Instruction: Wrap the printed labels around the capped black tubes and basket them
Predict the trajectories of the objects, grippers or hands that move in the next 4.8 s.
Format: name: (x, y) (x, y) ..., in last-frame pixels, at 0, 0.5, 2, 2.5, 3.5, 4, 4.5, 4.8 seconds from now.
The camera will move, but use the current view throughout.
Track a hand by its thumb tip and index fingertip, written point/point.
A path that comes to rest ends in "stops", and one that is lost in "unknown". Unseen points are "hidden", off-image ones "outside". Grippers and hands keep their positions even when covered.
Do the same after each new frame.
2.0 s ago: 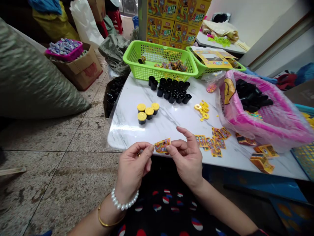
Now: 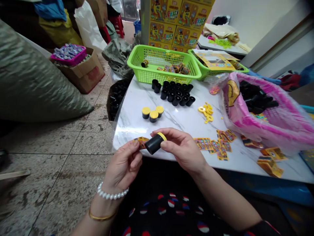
yellow printed sleeve label: (142, 142) (146, 145) (152, 145) (151, 146) (155, 144) (160, 144) (168, 152) (178, 150)
black tube with yellow cap: (155, 143) (158, 144) (165, 144) (165, 144) (168, 140) (172, 144) (175, 153) (182, 151)
left hand: (143, 142)/(143, 144) (146, 143)/(145, 148) (151, 144)/(150, 149) (154, 147)/(153, 150) (160, 146)/(158, 147) (156, 145)/(157, 146) (176, 159)/(172, 148) (179, 152)/(177, 143)
right hand: (159, 146)/(156, 135) (160, 144)/(161, 139) (166, 149)/(168, 138) (165, 147)/(167, 137) (171, 137)/(172, 137) (169, 152)/(175, 140) (182, 160)/(181, 146) (192, 159)/(191, 152)

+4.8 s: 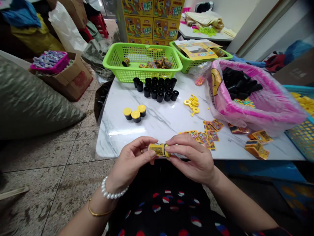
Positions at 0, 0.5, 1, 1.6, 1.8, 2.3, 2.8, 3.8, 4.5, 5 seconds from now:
yellow printed sleeve label: (156, 150) (157, 147) (155, 140) (157, 139) (156, 139) (157, 141) (156, 142) (159, 139) (159, 42) hidden
black tube with yellow cap: (160, 150) (161, 148) (159, 140) (160, 140) (160, 141) (160, 142) (157, 142) (159, 139) (159, 42) hidden
left hand: (157, 152)/(157, 143) (163, 151)/(162, 144) (162, 142)/(161, 136) (160, 137)/(162, 137) (162, 139)/(161, 139) (165, 145)/(163, 140) (164, 144)/(162, 140) (155, 139)/(157, 136) (140, 135)/(140, 135) (153, 138)/(152, 139)
right hand: (171, 157)/(165, 151) (171, 157)/(168, 148) (164, 147)/(166, 137) (164, 150)/(165, 138) (168, 148)/(168, 138) (165, 147)/(165, 137) (161, 141)/(162, 139) (160, 144)/(161, 134) (162, 40)/(165, 47) (181, 135)/(184, 136)

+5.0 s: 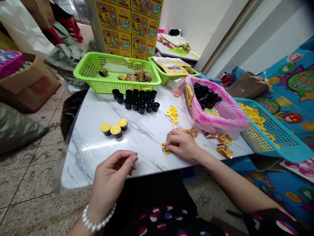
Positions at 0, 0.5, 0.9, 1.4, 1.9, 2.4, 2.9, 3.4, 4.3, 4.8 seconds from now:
yellow printed sleeve label: (166, 149) (151, 156) (142, 157) (143, 171) (142, 160) (140, 159) (131, 163) (118, 164) (119, 157) (119, 159)
black tube with yellow cap: (123, 125) (123, 125) (123, 125) (123, 125) (123, 125) (123, 125) (123, 125) (124, 127) (137, 149) (138, 152)
left hand: (137, 157)/(136, 157) (150, 156)/(147, 160) (144, 157)/(139, 160) (141, 166)/(141, 169) (136, 161)/(133, 163) (132, 165)/(134, 162) (136, 167)/(135, 164) (120, 161)/(120, 164) (123, 156)/(123, 157) (120, 155)/(124, 159)
right hand: (166, 147)/(168, 148) (151, 158)/(151, 146) (144, 160)/(139, 148) (144, 171)/(142, 164) (142, 155)/(147, 161) (142, 153)/(143, 160) (136, 164)/(140, 171) (131, 128)/(117, 120) (139, 151)/(138, 144) (138, 161)/(141, 148)

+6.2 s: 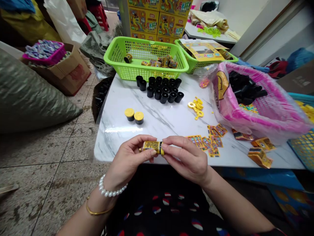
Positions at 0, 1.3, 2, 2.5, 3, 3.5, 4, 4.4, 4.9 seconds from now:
yellow printed sleeve label: (151, 147) (153, 151) (151, 149) (156, 146) (157, 148) (159, 144) (161, 144) stops
black tube with yellow cap: (156, 147) (157, 152) (155, 152) (159, 147) (161, 148) (162, 144) stops
left hand: (159, 151)/(156, 142) (161, 155)/(159, 144) (161, 156)/(159, 155) (164, 148)/(162, 142) (165, 150)/(167, 144) (165, 148)/(165, 141) (164, 148)/(163, 139) (169, 146)/(165, 138) (168, 144)/(166, 139)
right hand: (167, 154)/(161, 148) (161, 159)/(163, 149) (157, 162)/(159, 138) (165, 153)/(166, 142) (165, 152)/(166, 144) (168, 153)/(167, 143) (169, 149)/(169, 142) (169, 148)/(168, 142) (169, 150)/(170, 144)

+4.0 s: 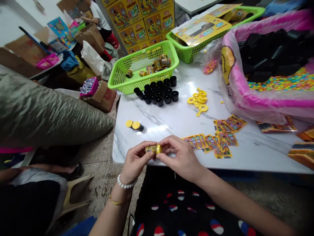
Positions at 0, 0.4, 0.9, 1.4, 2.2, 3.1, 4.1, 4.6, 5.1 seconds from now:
yellow printed sleeve label: (152, 150) (152, 149) (153, 151) (150, 151) (152, 144) (152, 150) (153, 143) stops
black tube with yellow cap: (154, 150) (154, 149) (155, 150) (153, 152) (154, 144) (153, 151) (154, 143) stops
left hand: (155, 153)/(156, 145) (158, 152)/(158, 143) (157, 150)/(159, 144) (160, 146)/(157, 150) (154, 148)/(153, 138) (158, 150)/(158, 150) (155, 149)/(157, 140) (156, 150)/(159, 142) (154, 149)/(154, 138)
right hand: (160, 154)/(158, 148) (159, 153)/(159, 148) (161, 155)/(160, 150) (159, 156)/(159, 152) (158, 152)/(159, 145) (160, 155)/(156, 151) (163, 143)/(159, 140) (165, 139)/(161, 140) (158, 151)/(157, 142)

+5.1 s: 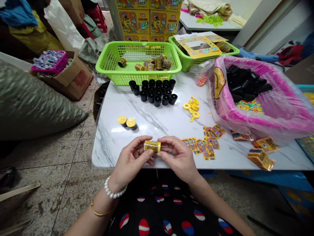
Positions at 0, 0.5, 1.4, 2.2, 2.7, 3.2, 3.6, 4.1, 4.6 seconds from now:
yellow printed sleeve label: (152, 146) (153, 149) (154, 128) (144, 151) (143, 150) hidden hidden hidden hidden
black tube with yellow cap: (153, 146) (154, 151) (154, 128) (144, 151) (144, 151) hidden hidden hidden hidden
yellow printed sleeve label: (186, 144) (186, 144) (186, 144) (186, 144) (186, 144) (186, 144) (180, 145) (166, 141) (150, 151)
left hand: (156, 150)/(153, 139) (156, 146)/(156, 149) (144, 165)/(146, 144) (140, 152)/(149, 157) (143, 152)/(150, 162) (130, 155)/(132, 149) (149, 153)/(150, 150) (157, 152)/(157, 144) (145, 154)/(144, 156)
right hand: (158, 153)/(158, 143) (159, 154)/(158, 149) (151, 128)/(144, 114) (151, 159)/(145, 144) (149, 160)/(142, 146) (166, 78)/(164, 78) (180, 141)/(180, 142) (167, 141)/(170, 140) (149, 145)/(150, 144)

